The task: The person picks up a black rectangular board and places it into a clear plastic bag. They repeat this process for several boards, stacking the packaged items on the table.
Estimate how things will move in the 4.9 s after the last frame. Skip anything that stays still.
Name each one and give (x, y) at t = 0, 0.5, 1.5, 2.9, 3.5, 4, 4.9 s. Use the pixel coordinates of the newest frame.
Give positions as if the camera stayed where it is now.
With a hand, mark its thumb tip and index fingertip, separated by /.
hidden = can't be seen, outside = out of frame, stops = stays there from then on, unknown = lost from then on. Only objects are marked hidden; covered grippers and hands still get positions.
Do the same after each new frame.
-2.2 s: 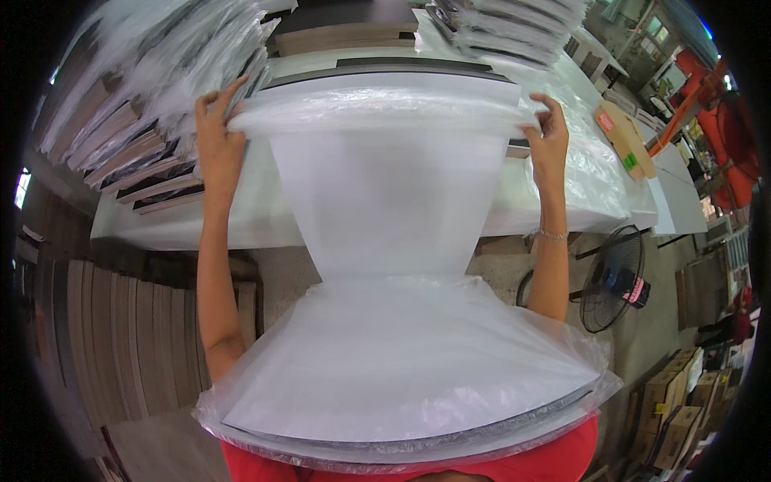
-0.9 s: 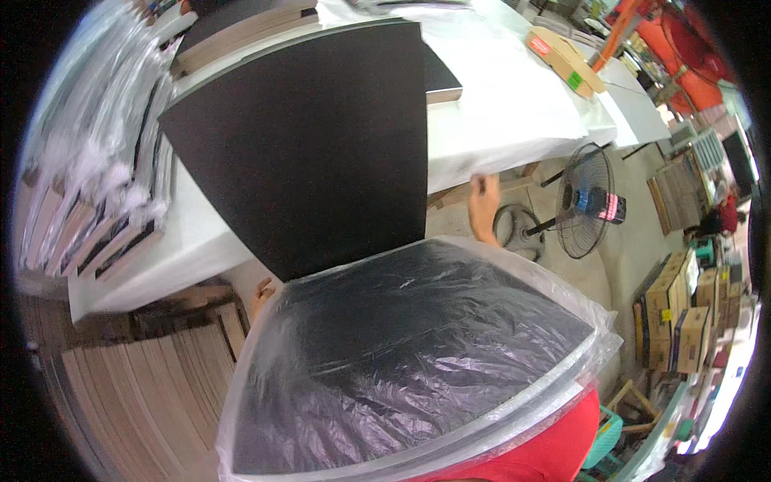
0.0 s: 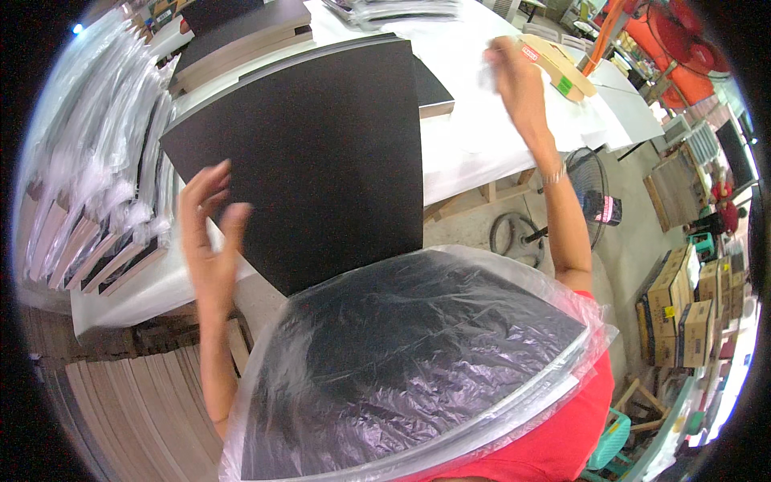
clear plastic bag: (488, 108) (410, 210) (314, 216) (346, 261) (330, 241) (341, 234) (331, 261)
left hand: (243, 204)/(221, 170) (270, 207)/(268, 191) (290, 243)/(293, 246) (279, 254)/(280, 248) (264, 254)/(262, 259) (318, 234)/(332, 238) (211, 208)/(239, 205)
right hand: (492, 59)/(490, 48) (555, 94)/(563, 87) (344, 138)/(342, 86) (398, 174)/(366, 162) (395, 193)/(387, 189) (379, 218)/(377, 212) (439, 136)/(399, 157)

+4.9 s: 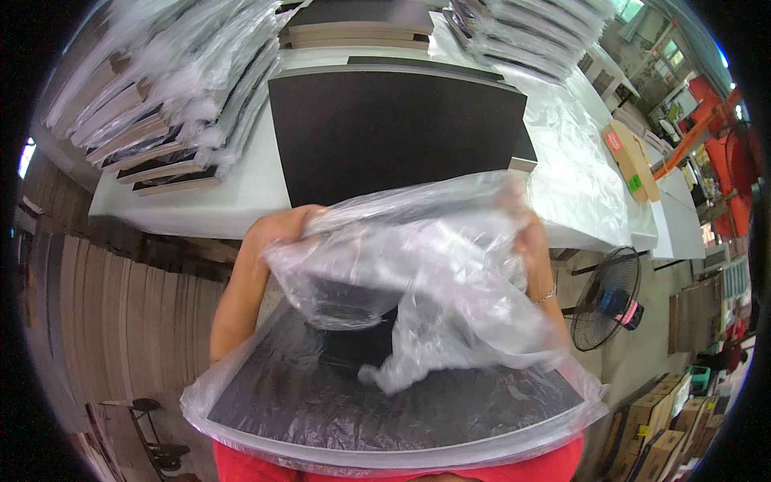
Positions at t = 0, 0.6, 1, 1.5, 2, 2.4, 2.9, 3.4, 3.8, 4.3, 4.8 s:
black and white board: (395, 145) (395, 145) (395, 145) (395, 145) (394, 189) (388, 211) (390, 284) (399, 368) stops
clear plastic bag: (410, 265) (392, 224) (394, 219) (412, 228) (415, 110) (399, 149) (385, 274) (406, 385) stops
clear plastic bag: hidden hidden hidden hidden (489, 216) (504, 223) (526, 307) (523, 272) (457, 255) (420, 231) (431, 227)
left hand: (299, 166)/(325, 175) (246, 155)/(262, 150) (241, 186)/(256, 176) (242, 198)/(254, 182) (252, 115)/(267, 73) (212, 172)/(227, 117) (214, 258)/(241, 248) (312, 242)/(314, 234) (456, 233)/(453, 211) (385, 175)/(365, 143) (382, 188)/(380, 194)
right hand: (523, 195)/(482, 198) (521, 246)/(478, 238) (546, 226)/(509, 212) (553, 220)/(517, 195) (547, 136)/(548, 99) (568, 148)/(554, 115) (527, 272)/(525, 266) (596, 196)/(565, 181) (459, 231)/(455, 142) (450, 235)/(452, 159) (455, 229)/(460, 166)

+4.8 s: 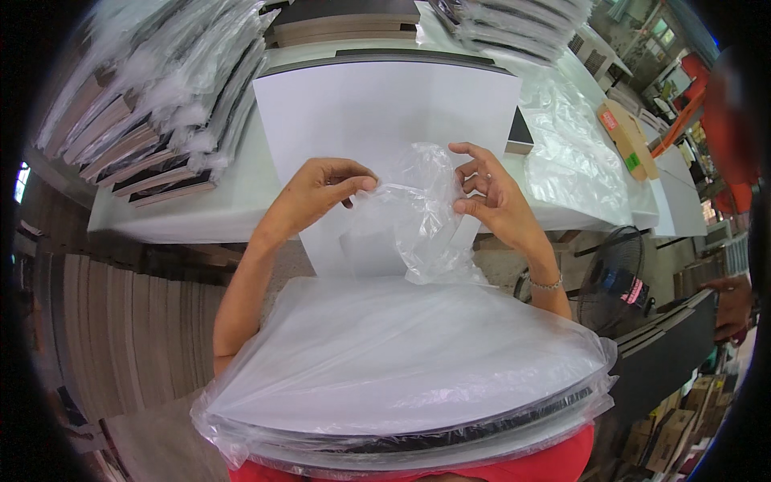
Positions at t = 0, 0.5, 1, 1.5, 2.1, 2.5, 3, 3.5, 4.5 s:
black and white board: (385, 151) (385, 151) (385, 151) (385, 151) (385, 151) (385, 151) (385, 151) (385, 151) (391, 181)
clear plastic bag: (428, 214) (436, 219) (415, 239) (394, 208) (464, 278) (390, 229) (375, 234) (375, 260) (391, 101)
left hand: (376, 179)/(374, 185) (401, 192)/(391, 191) (420, 231)/(409, 217) (354, 157)/(327, 135) (320, 105)/(402, 154) (326, 125)/(365, 134) (273, 138)/(288, 134) (256, 180)/(284, 175) (237, 120)/(249, 78)
right hand: (452, 215)/(454, 152) (463, 199)/(463, 150) (426, 227)/(425, 218) (465, 175)/(462, 174) (481, 220)/(466, 210) (480, 192)/(466, 188) (487, 242)/(456, 238) (534, 191)/(510, 169) (535, 113)/(524, 77)

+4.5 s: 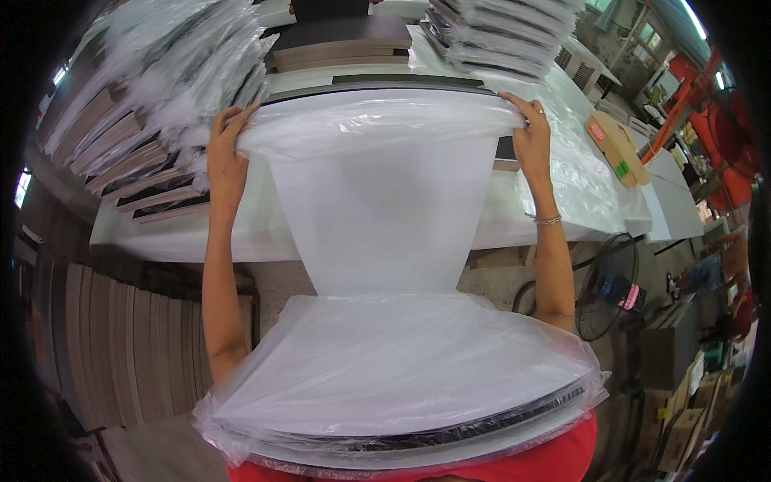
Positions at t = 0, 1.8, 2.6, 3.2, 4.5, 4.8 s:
black and white board: (385, 199) (391, 376) stops
clear plastic bag: (383, 127) (395, 395) stops
clear plastic bag: hidden hidden (561, 186) (484, 203) (368, 241) (376, 212)
left hand: (242, 143)/(254, 104) (259, 247)/(259, 238) (289, 214)/(293, 203) (427, 251)/(435, 205) (389, 221)/(388, 170) (313, 223)/(305, 209)
right hand: (520, 131)/(508, 97) (548, 178)/(547, 180) (566, 142)/(566, 145) (419, 298)/(402, 278) (420, 177)/(411, 155) (474, 134)/(469, 131)

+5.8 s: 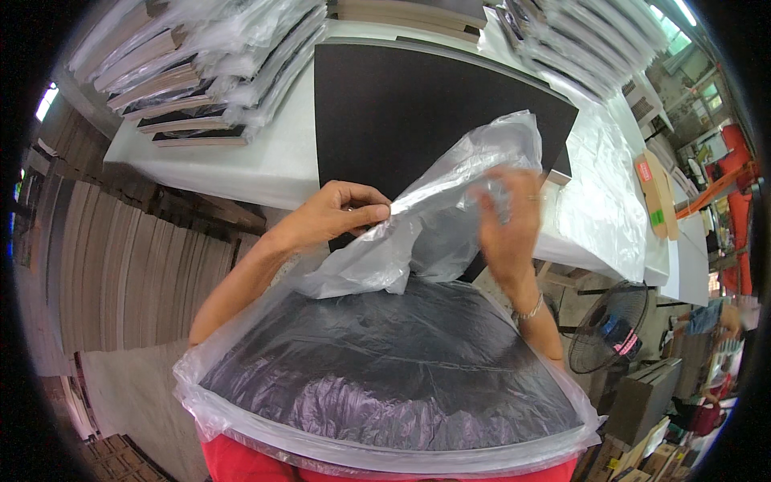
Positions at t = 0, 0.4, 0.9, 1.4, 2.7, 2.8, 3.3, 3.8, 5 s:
clear plastic bag: (434, 211) (447, 203) (441, 223) (477, 272) (491, 254) (458, 248) (404, 221) (451, 242) (398, 226)
left hand: (390, 216)/(388, 216) (406, 236)/(402, 230) (296, 193)/(307, 189) (383, 215)/(379, 209) (463, 257)/(461, 242) (449, 194)/(449, 197) (294, 114)/(329, 96) (337, 213)/(356, 199) (201, 147)/(226, 114)
right hand: (475, 190)/(493, 165) (406, 242)/(413, 224) (585, 274)/(580, 270) (591, 229)/(596, 218) (505, 212)/(509, 209) (480, 262)/(478, 256) (506, 331)/(476, 310) (551, 218)/(538, 207) (544, 263)/(519, 251)

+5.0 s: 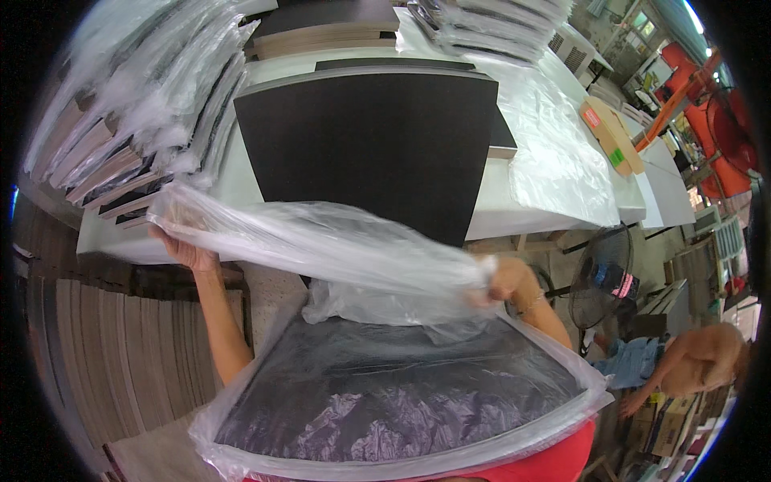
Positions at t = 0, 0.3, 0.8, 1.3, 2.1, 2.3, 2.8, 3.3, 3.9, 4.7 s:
black and white board: (367, 163) (367, 163) (371, 207) (379, 259) (401, 385) stops
clear plastic bag: (343, 253) (383, 144) (369, 139) (375, 248) (406, 401) stops
clear plastic bag: hidden (450, 241) (475, 238) (494, 290) (554, 264) (567, 246) (420, 244) (419, 246) (425, 243) (379, 267)
left hand: (159, 226)/(172, 190) (243, 168)/(239, 137) (202, 183)/(219, 121) (184, 243)/(207, 208) (273, 269)/(276, 264) (358, 240)/(364, 217) (349, 214)/(333, 196) (382, 223)/(374, 219) (310, 196)/(325, 204) (317, 240)/(308, 199)
right hand: (507, 239)/(480, 235) (533, 145)/(539, 140) (537, 141)/(520, 98) (542, 198)/(533, 194) (668, 209)/(656, 199) (670, 160)/(618, 114) (465, 221)/(469, 156) (430, 216)/(437, 169) (566, 207)/(559, 199) (432, 241)/(440, 234)

